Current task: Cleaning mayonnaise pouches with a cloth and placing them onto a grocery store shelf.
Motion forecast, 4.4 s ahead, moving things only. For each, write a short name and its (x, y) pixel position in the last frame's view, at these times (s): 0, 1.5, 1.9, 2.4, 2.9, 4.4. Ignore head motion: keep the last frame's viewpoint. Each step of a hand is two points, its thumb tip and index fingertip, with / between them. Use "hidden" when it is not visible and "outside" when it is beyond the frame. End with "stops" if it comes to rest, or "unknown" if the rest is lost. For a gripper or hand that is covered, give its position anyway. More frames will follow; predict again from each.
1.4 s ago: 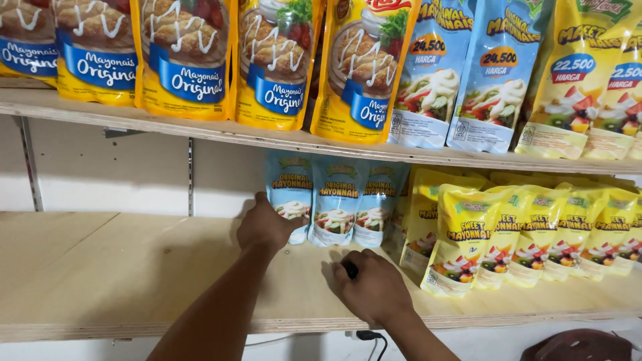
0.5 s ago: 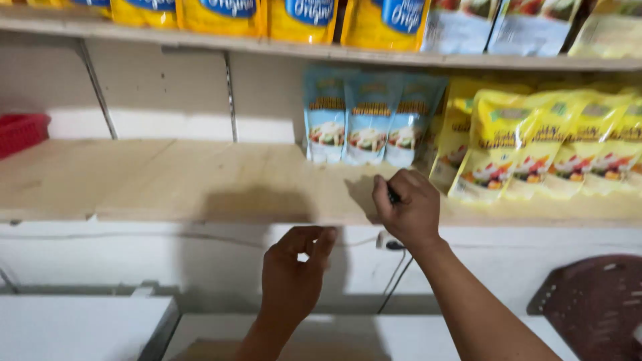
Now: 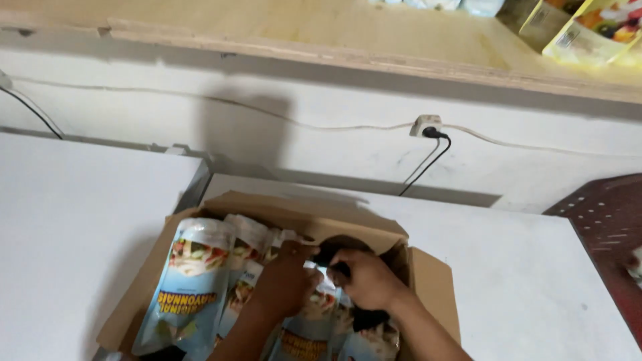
black cloth: (356, 296) (326, 239) (314, 221) hidden hidden (348, 322)
light blue mayonnaise pouch: (307, 323) (254, 264) (252, 253) (257, 254) (266, 279) (288, 267)
left hand: (320, 279)/(313, 274) (245, 302)/(274, 303) (271, 224)/(315, 228) (291, 240)/(309, 230) (292, 244)/(300, 217) (285, 221)/(321, 223)
right hand: (330, 279)/(335, 265) (310, 239)/(327, 210) (296, 240)/(315, 214) (280, 237)/(286, 207) (321, 250)/(307, 246) (362, 221)/(345, 216)

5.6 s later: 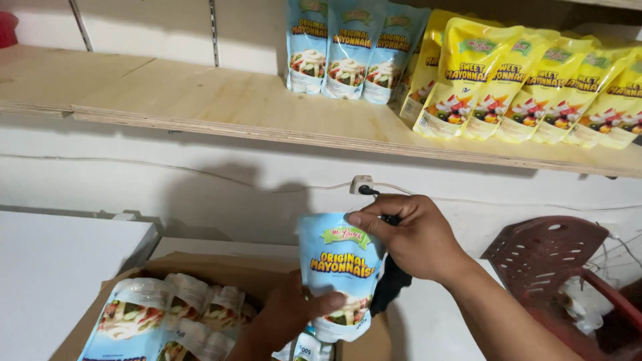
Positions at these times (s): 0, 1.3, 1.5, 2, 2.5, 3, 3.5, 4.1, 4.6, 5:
black cloth: (391, 279) (456, 152) (457, 150) (457, 150) (413, 175) (340, 283) (275, 256) (284, 288) (244, 294) (284, 259)
light blue mayonnaise pouch: (341, 274) (387, 55) (394, 61) (389, 63) (385, 84) stops
light blue mayonnaise pouch: hidden hidden hidden hidden hidden (284, 359) (248, 329) (241, 330) (245, 321) (235, 321)
left hand: (328, 289)/(341, 278) (402, 69)/(396, 63) (408, 75)/(395, 66) (392, 102)/(368, 83) (386, 133)/(371, 127) (275, 348)/(271, 345) (244, 278)/(289, 309) (243, 298)/(271, 312) (249, 298)/(270, 307) (227, 282)/(263, 292)
right hand: (356, 222)/(351, 225) (396, 126)/(401, 128) (397, 123)/(400, 125) (397, 124)/(400, 124) (394, 131)/(396, 128) (312, 342)/(316, 329) (260, 261)/(261, 260) (280, 270)/(291, 258) (239, 304)/(260, 276) (274, 255)/(287, 254)

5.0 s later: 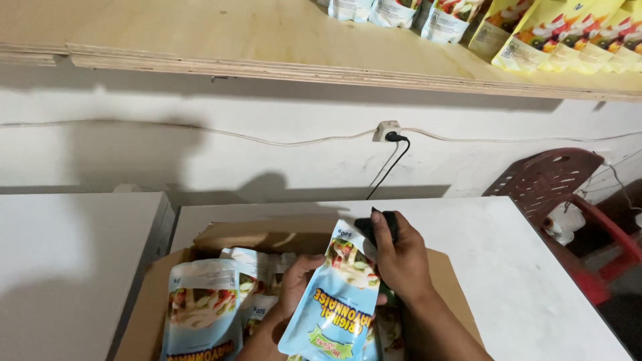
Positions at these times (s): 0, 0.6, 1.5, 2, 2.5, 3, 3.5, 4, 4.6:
black cloth: (375, 227) (385, 225) (301, 255) (335, 238) (337, 286) (318, 271) (365, 262) (415, 254) hidden
light blue mayonnaise pouch: (336, 296) (347, 299) (316, 264) (311, 306) (298, 286) (297, 289) (349, 288) (355, 283) (343, 287)
left hand: (320, 257)/(360, 263) (339, 256)/(369, 268) (285, 236)/(335, 227) (299, 245)/(331, 239) (278, 248)/(325, 236) (280, 223)/(331, 231) (309, 238)/(320, 230) (347, 263)/(358, 251) (347, 268)/(352, 248)
right hand: (368, 223)/(372, 220) (365, 211)/(380, 219) (315, 253)/(313, 224) (333, 249)/(329, 219) (296, 270)/(288, 241) (316, 274)/(330, 245) (357, 267)/(341, 259) (399, 238)/(400, 239) (351, 224)/(349, 204)

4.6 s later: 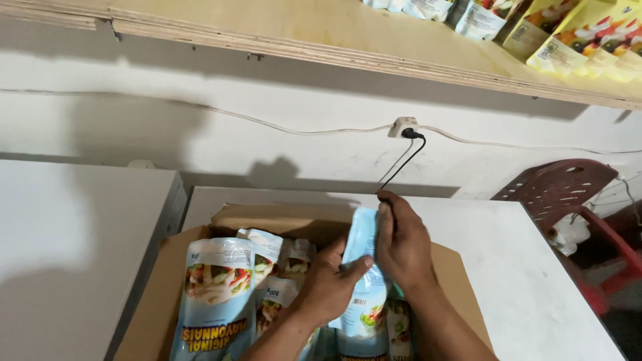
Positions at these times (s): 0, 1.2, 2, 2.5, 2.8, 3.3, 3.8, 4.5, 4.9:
black cloth: hidden (459, 233) outside outside outside (553, 34) (529, 41) stops
light blue mayonnaise pouch: (363, 276) (407, 232) (534, 159) (548, 35) outside outside outside outside outside
left hand: (368, 257)/(372, 238) (415, 198)/(407, 196) (590, 109)/(570, 107) outside outside outside outside outside outside
right hand: (376, 213)/(374, 193) (464, 205)/(430, 221) (641, 112)/(624, 126) outside outside (553, 14)/(539, 19) (522, 34)/(517, 40) (523, 33)/(524, 20) (523, 35)/outside

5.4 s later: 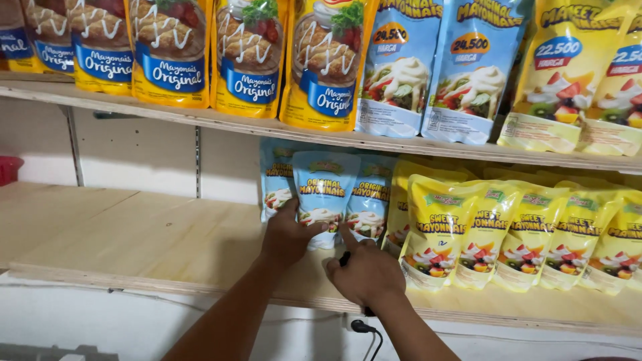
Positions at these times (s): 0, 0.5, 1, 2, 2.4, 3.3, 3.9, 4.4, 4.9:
black cloth: (345, 260) (346, 254) outside outside outside outside outside outside outside
left hand: (326, 225)/(313, 206) (325, 229)/(312, 207) outside outside outside outside outside outside outside
right hand: (331, 264)/(345, 221) (337, 256)/(346, 252) outside outside outside outside outside outside outside

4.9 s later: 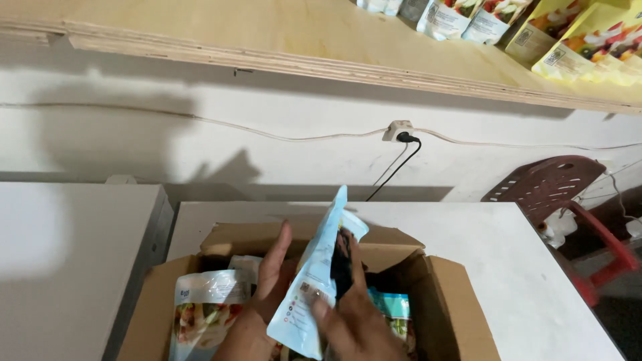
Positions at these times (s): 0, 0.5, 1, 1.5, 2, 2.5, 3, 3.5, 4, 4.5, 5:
black cloth: (342, 263) (304, 286) (342, 209) (414, 221) (496, 178) (578, 90) (498, 79) (457, 41) (464, 36) (424, 148) (363, 259)
light blue mayonnaise pouch: (316, 273) (310, 255) (344, 278) (410, 283) (474, 271) (545, 207) outside outside outside outside outside
left hand: (285, 228)/(334, 244) (285, 231)/(333, 229) (362, 282)/(336, 231) (369, 249)/(371, 243) (430, 273)/(428, 252) (499, 262)/(491, 207) (441, 0)/outside outside outside unknown
right hand: (325, 286)/(344, 242) (299, 281)/(322, 235) (363, 219)/(349, 222) (409, 230)/(400, 233) (483, 169)/(455, 190) (559, 81)/(528, 91) (496, 34)/(488, 45) (448, 38)/(454, 51) (453, 34)/(464, 50) (406, 150)/(415, 166) (359, 295)/(369, 277)

